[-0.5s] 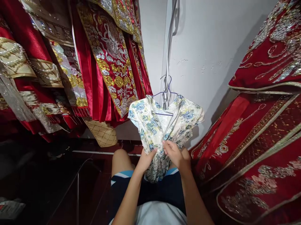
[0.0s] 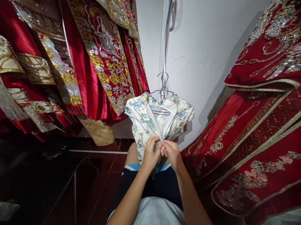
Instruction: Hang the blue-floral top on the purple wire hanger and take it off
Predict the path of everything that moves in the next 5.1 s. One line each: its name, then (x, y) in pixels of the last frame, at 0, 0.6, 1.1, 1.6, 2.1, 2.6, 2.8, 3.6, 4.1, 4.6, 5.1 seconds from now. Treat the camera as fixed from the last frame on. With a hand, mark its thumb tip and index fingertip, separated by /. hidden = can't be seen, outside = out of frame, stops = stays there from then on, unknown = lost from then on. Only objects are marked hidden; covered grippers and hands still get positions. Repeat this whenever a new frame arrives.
blue-floral white top: (158, 126) (161, 127) (162, 126) (160, 127) (159, 126) (164, 133) (166, 137) (169, 155) (158, 141) (154, 134) (161, 136)
purple wire hanger: (161, 101) (161, 101) (161, 101) (161, 101) (161, 101) (161, 101) (161, 101) (161, 101) (161, 101) (169, 100) (182, 99)
left hand: (158, 145)/(159, 142) (160, 147)/(162, 148) (164, 128)/(166, 122) (164, 99)/(165, 103) (135, 89)/(137, 91) unknown
right hand: (161, 140)/(159, 148) (170, 89)/(169, 93) (167, 107)/(167, 109) (168, 99)/(169, 105) (160, 115)/(161, 119) (172, 134)/(173, 140) (180, 131)/(179, 137) (170, 147)/(169, 144) (175, 120)/(175, 120) (174, 111)/(173, 113) (181, 112)/(183, 116)

